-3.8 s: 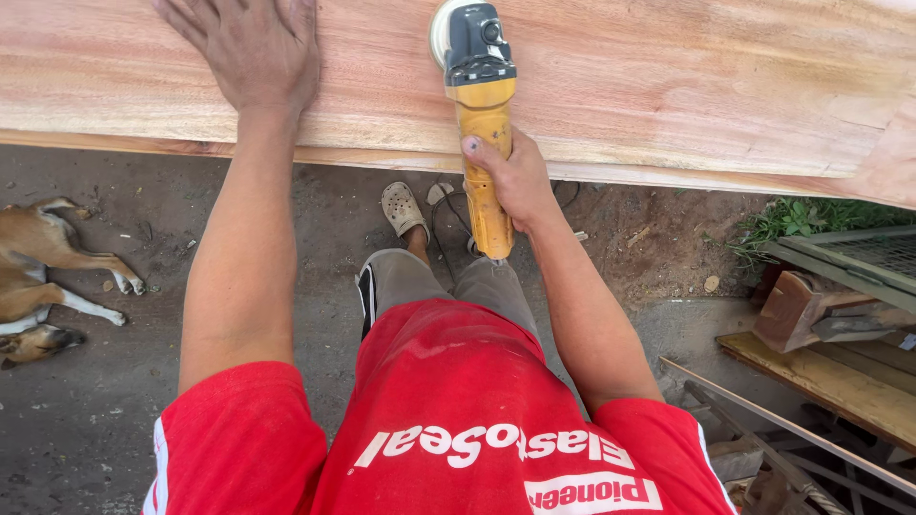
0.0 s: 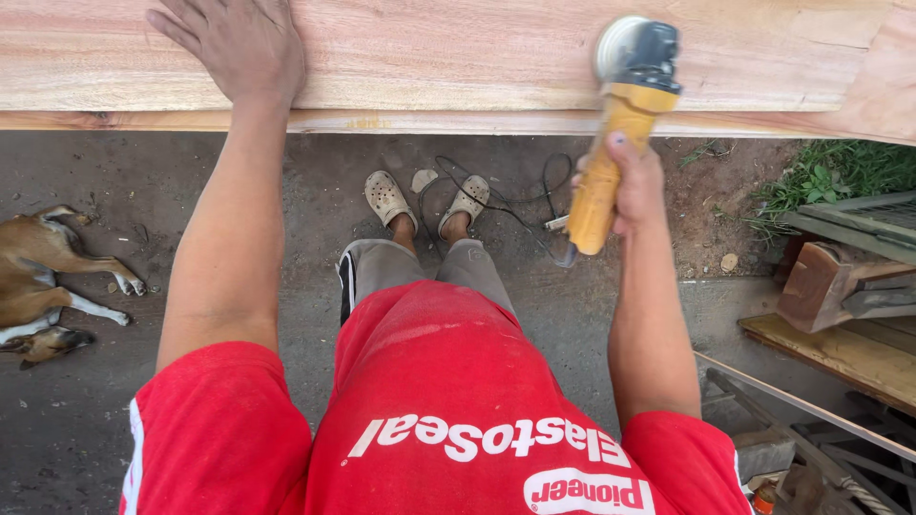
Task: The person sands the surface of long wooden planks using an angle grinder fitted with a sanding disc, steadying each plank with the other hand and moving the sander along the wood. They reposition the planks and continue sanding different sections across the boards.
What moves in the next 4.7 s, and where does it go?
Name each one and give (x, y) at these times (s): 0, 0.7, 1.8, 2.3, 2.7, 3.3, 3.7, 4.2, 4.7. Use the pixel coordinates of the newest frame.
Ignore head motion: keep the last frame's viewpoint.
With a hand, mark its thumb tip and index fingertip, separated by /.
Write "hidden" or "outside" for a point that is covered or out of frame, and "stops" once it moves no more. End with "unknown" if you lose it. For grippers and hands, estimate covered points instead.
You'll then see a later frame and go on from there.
yellow angle grinder with sanding disc: (624, 129) (682, 79) outside outside outside outside outside outside outside
right hand: (609, 138)/(604, 138) (684, 79)/(664, 89) outside outside/(359, 7) outside outside outside outside outside

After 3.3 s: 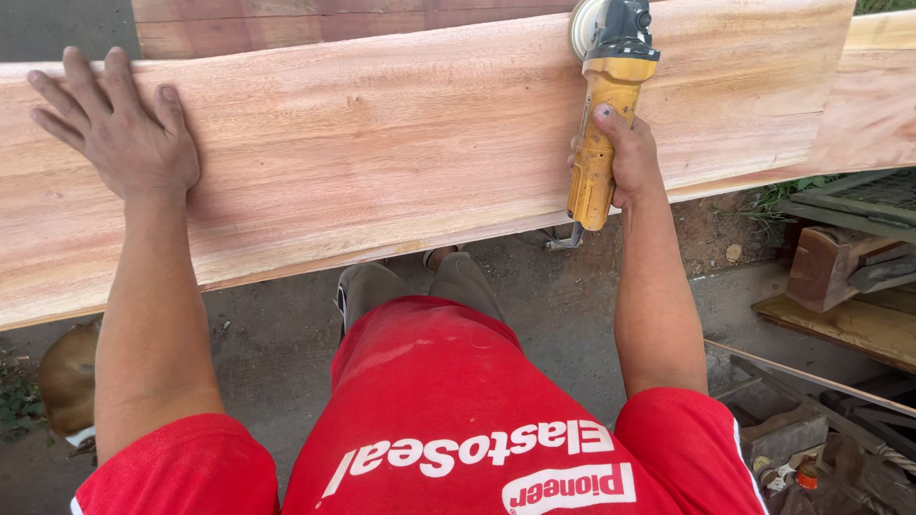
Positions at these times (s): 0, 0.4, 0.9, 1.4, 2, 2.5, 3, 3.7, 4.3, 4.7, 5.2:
yellow angle grinder with sanding disc: (610, 103) (686, 101) (429, 146) (464, 145) (611, 128) (542, 153) (575, 155) (499, 199) (663, 174) (434, 202) (454, 202)
left hand: (160, 82)/(118, 54) (164, 83)/(121, 58) (165, 81)/(103, 48) (164, 76)/(104, 38) (333, 108)/(273, 68) (319, 107)/(273, 74) (320, 109)/(273, 80) (321, 108)/(270, 73) (318, 107)/(270, 78) (170, 133)/(115, 108) (168, 132)/(111, 110)
right hand: (599, 109)/(592, 117) (683, 101)/(663, 107) (417, 168)/(424, 163) (449, 157)/(455, 155) (606, 136)/(596, 139) (530, 175)/(529, 172) (567, 171)/(561, 168) (502, 222)/(498, 209) (660, 183)/(638, 183) (428, 223)/(430, 213) (442, 221)/(447, 215)

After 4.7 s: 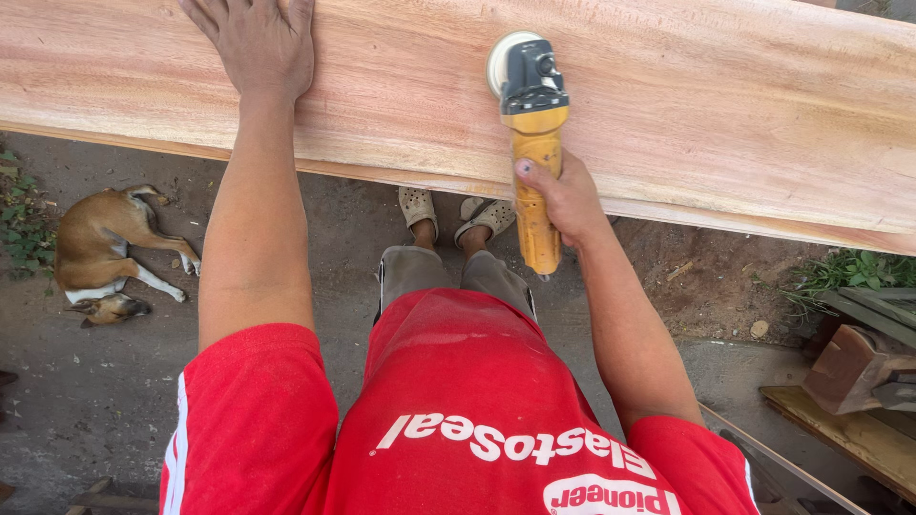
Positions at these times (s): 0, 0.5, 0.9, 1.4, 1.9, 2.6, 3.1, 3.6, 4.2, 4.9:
yellow angle grinder with sanding disc: (534, 146) (557, 150) (634, 175) (492, 124) (610, 148) (515, 174) (647, 203) (779, 214) (687, 227) (665, 234)
left hand: outside outside outside outside outside outside (521, 97)/(484, 40) (544, 97)/(508, 47) stops
right hand: (522, 164)/(522, 158) (540, 164)/(540, 165) (631, 183)/(614, 185) (484, 145)/(488, 142) (601, 159)/(595, 160) (507, 194)/(507, 185) (637, 217)/(626, 213) (775, 224)/(751, 217) (683, 248)/(673, 237) (665, 261)/(658, 245)

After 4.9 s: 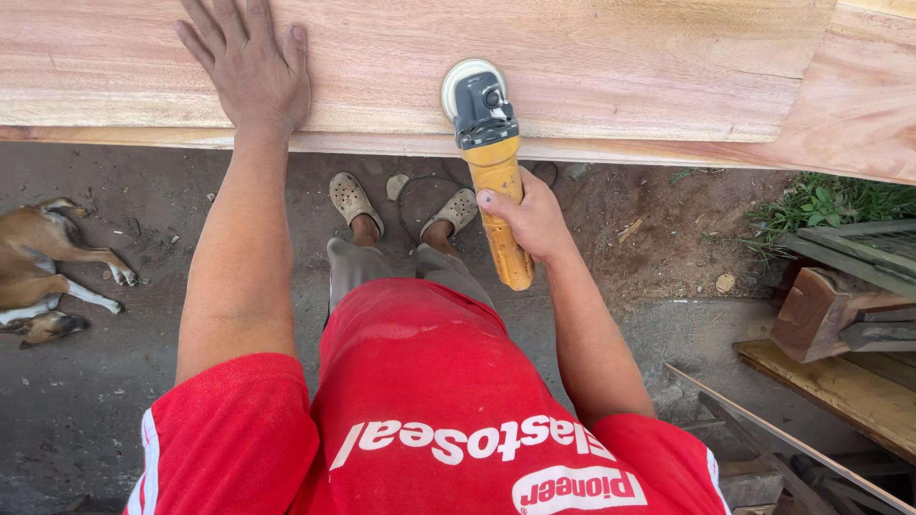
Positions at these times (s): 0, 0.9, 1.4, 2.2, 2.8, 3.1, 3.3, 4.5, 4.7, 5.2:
yellow angle grinder with sanding disc: (491, 167) (516, 113) (692, 105) (631, 71) (591, 108) (715, 132) (737, 104) (675, 33) (690, 62) (656, 132)
right hand: (490, 197)/(493, 182) (506, 128)/(509, 124) (685, 104)/(665, 112) (612, 84)/(610, 89) (589, 120)/(583, 120) (702, 137)/(686, 141) (726, 99)/(703, 105) (666, 36)/(652, 47) (683, 69)/(663, 80) (660, 131)/(640, 130)

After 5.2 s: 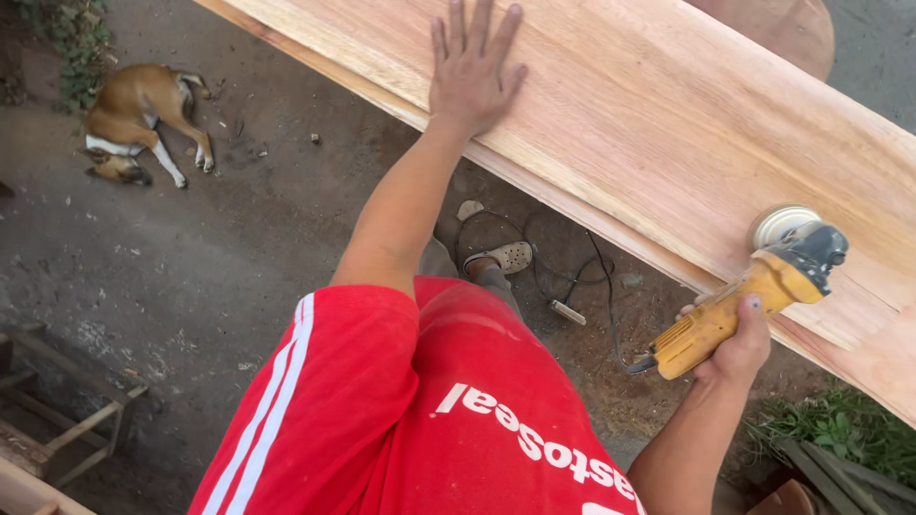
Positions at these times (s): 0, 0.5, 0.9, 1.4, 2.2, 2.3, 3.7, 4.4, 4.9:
yellow angle grinder with sanding disc: (747, 296) (554, 192) (396, 120) (489, 184) (442, 137) (475, 147) (465, 167) (532, 207) (521, 210)
long pinkish wooden plank: (601, 114) (601, 114) (464, 32) (408, 15) (396, 37) (409, 47) stops
left hand: (525, 63)/(516, 3) (331, 12)/outside outside outside outside outside stops
right hand: (753, 298)/(733, 286) (531, 202)/(539, 196) (374, 149)/(396, 139) (463, 196)/(476, 192) (419, 151)/(436, 150) (451, 156)/(466, 159) (445, 178)/(458, 177) (511, 206)/(515, 208) (499, 216)/(505, 216)

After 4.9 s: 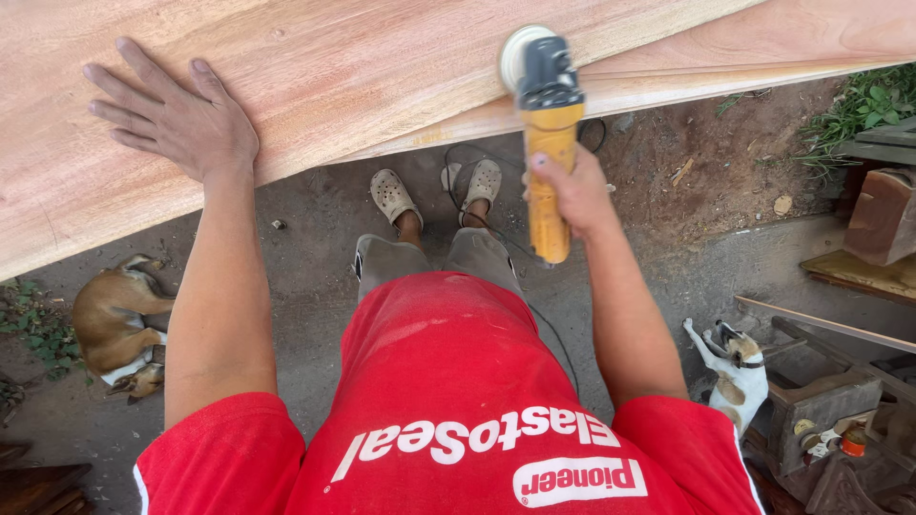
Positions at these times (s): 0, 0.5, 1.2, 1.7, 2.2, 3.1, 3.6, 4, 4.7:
yellow angle grinder with sanding disc: (548, 137) (505, 155) (632, 73) (395, 114) (543, 46) (400, 97) (471, 64) (610, 37) (361, 86)
left hand: (193, 67)/(124, 49) (191, 64)/(120, 45) (190, 65)/(117, 44) (199, 57)/(119, 40) (202, 58)/(129, 46) (200, 55)/(128, 40) (194, 48)/(118, 40) (467, 162)/(453, 145) (362, 95)/(412, 121)
right hand: (536, 158)/(534, 154) (495, 177)/(494, 167) (620, 77)/(609, 89) (394, 138)/(403, 123) (532, 62)/(534, 65) (394, 121)/(403, 114) (461, 84)/(468, 87) (588, 78)/(585, 68) (380, 133)/(376, 108)

